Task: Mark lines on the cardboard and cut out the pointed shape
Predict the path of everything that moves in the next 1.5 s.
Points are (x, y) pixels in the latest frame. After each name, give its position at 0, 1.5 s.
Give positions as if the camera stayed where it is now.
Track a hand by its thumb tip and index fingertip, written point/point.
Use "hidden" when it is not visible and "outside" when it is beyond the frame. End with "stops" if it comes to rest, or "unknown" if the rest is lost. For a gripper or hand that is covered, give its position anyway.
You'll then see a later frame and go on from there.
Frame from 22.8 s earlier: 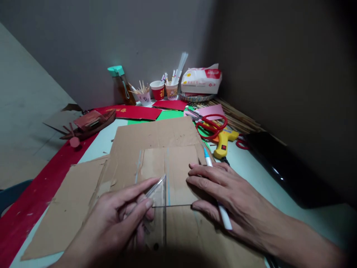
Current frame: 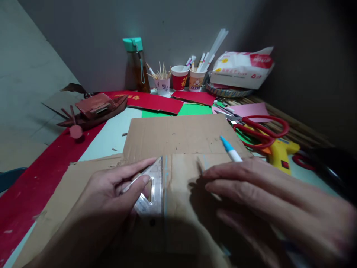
clear plastic triangle ruler: (151, 191) (150, 200)
left hand: (151, 172)/(153, 160) (152, 187)/(147, 166)

